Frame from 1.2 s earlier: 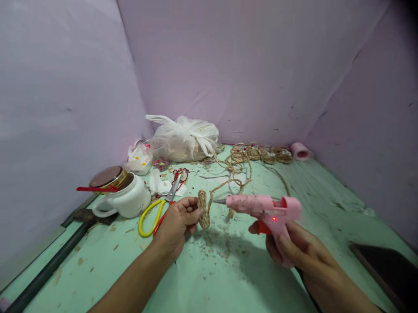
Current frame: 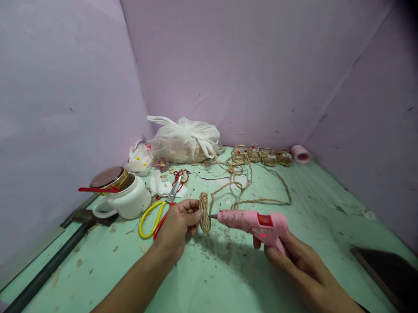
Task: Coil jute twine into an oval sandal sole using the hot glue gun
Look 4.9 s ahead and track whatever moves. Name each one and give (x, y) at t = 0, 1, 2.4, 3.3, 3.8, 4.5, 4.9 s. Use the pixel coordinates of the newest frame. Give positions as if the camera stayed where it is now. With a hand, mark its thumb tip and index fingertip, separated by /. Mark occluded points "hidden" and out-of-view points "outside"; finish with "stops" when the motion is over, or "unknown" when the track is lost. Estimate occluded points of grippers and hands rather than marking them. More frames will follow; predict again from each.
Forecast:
pink hot glue gun: (261, 226) (267, 219) (262, 224) (295, 204) stops
coiled jute twine sole: (204, 212) (209, 218) (208, 218) (211, 225) (218, 248) (232, 271) (232, 270)
left hand: (208, 212)/(204, 208) (213, 216)/(212, 212) (214, 217)/(211, 214) (214, 222)/(206, 216) (217, 246)/(220, 242) (216, 280)/(223, 281) (218, 282)/(222, 290)
right hand: (265, 248)/(252, 235) (271, 242)/(261, 236) (267, 245)/(259, 240) (299, 198)/(287, 194) (245, 244)/(248, 260) (253, 278)/(257, 283) (251, 280)/(267, 298)

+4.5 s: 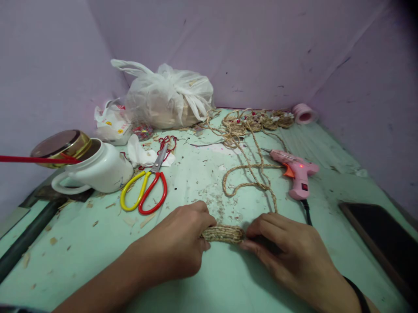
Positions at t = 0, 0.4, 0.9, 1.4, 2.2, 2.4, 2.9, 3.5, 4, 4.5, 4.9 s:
left hand: (206, 244)/(213, 244) (208, 245)/(212, 252) (204, 244)/(211, 248) (205, 248)/(210, 249) (205, 246)/(209, 251) (207, 247)/(212, 248) (217, 244)/(220, 234) (209, 243)/(214, 237) (195, 205)/(186, 223) (210, 232)/(206, 236) (202, 230)/(204, 234)
right hand: (244, 239)/(247, 242) (242, 241)/(256, 255) (237, 236)/(256, 259) (241, 235)/(247, 238) (238, 234)/(241, 235) (235, 237)/(223, 220) (230, 237)/(222, 219) (230, 236)/(222, 226) (230, 239)/(221, 236) (228, 241)/(222, 239) (229, 243)/(221, 238)

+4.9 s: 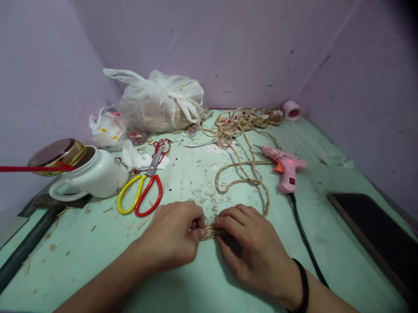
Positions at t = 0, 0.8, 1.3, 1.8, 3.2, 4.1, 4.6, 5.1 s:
pink hot glue gun: (286, 163) (286, 163) (286, 163) (286, 163) (286, 163) (287, 163) (280, 165) (329, 155)
coiled jute twine sole: (210, 231) (218, 229) (219, 228) (219, 228) (207, 210) (207, 204) (183, 184) (142, 164)
left hand: (197, 227)/(198, 231) (208, 235)/(213, 232) (209, 235)/(210, 243) (210, 235)/(211, 243) (197, 214)/(202, 212) (197, 208)/(201, 207) (173, 193)/(172, 187) (141, 174)/(132, 166)
right hand: (222, 238)/(214, 234) (225, 233)/(222, 235) (225, 235)/(226, 246) (227, 230)/(229, 241) (281, 192)/(281, 190) (299, 169)/(294, 177) (290, 179)/(292, 186) (317, 182)/(326, 179)

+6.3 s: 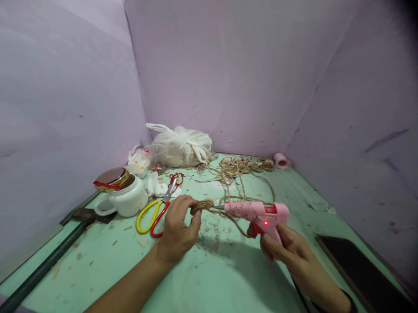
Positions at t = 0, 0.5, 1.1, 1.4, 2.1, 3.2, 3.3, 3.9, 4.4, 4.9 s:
pink hot glue gun: (263, 216) (262, 217) (268, 215) (267, 216) (262, 220) (259, 218) (267, 213) (267, 215) (284, 196) (277, 200)
coiled jute twine sole: (202, 205) (202, 205) (203, 207) (204, 208) (205, 213) (211, 220) (205, 214) (204, 213) (203, 221) (207, 229)
left hand: (197, 210)/(200, 206) (197, 210)/(199, 207) (196, 211)/(200, 206) (196, 213)/(200, 206) (192, 210)/(201, 209) (198, 217)/(206, 214) (195, 213)/(202, 210) (195, 212)/(200, 210) (194, 221)/(199, 222) (194, 229)/(202, 229)
right hand: (261, 233)/(255, 239) (260, 235)/(262, 247) (264, 232)/(262, 241) (266, 232)/(266, 244) (261, 236)/(272, 251) (258, 235)/(259, 242) (265, 232)/(271, 245) (264, 230)/(269, 242) (279, 197)/(283, 206) (222, 244)/(221, 239)

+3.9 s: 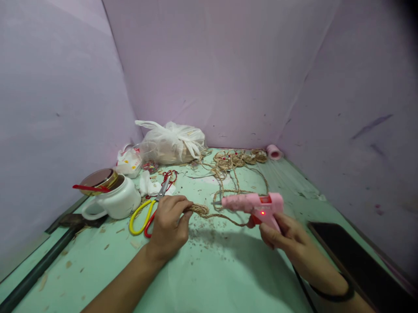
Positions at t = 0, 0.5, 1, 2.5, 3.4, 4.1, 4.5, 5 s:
pink hot glue gun: (259, 207) (277, 187) (270, 191) stops
coiled jute twine sole: (197, 210) (197, 218) (201, 225) (210, 244) (212, 244) (208, 233) (210, 235) (204, 223)
left hand: (188, 209)/(193, 207) (188, 219)/(193, 219) (188, 226)/(196, 226) (192, 238)/(210, 238) (197, 235)/(211, 239) (209, 245)/(199, 241) (203, 244)/(205, 242) (199, 229)/(202, 226)
right hand: (257, 222)/(262, 234) (271, 189)/(275, 197) (216, 240)/(216, 234) (220, 233)/(218, 237) (212, 224)/(220, 227) (214, 236)/(219, 242) (219, 238)/(223, 242) (277, 190)/(283, 193)

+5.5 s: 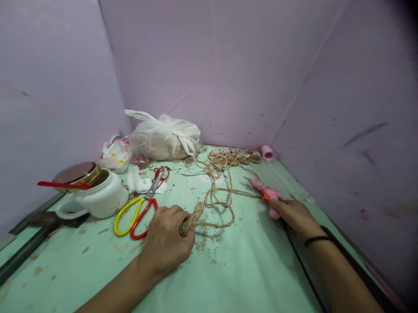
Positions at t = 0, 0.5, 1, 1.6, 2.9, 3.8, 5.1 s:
pink hot glue gun: (268, 195) (263, 192) (236, 214) (236, 213) (246, 202) (255, 202) (270, 191)
coiled jute twine sole: (192, 219) (187, 212) (189, 214) (188, 214) (191, 211) (194, 209) (193, 229)
left hand: (189, 225)/(191, 222) (184, 219)/(187, 214) (186, 219)/(190, 214) (187, 221)/(190, 214) (187, 220)/(191, 214) (180, 214)/(189, 206) (189, 235)/(193, 233)
right hand: (268, 202)/(274, 213) (262, 201)/(261, 212) (237, 226)/(233, 232) (238, 225)/(238, 235) (246, 212)/(250, 226) (255, 213)/(262, 227) (266, 193)/(268, 201)

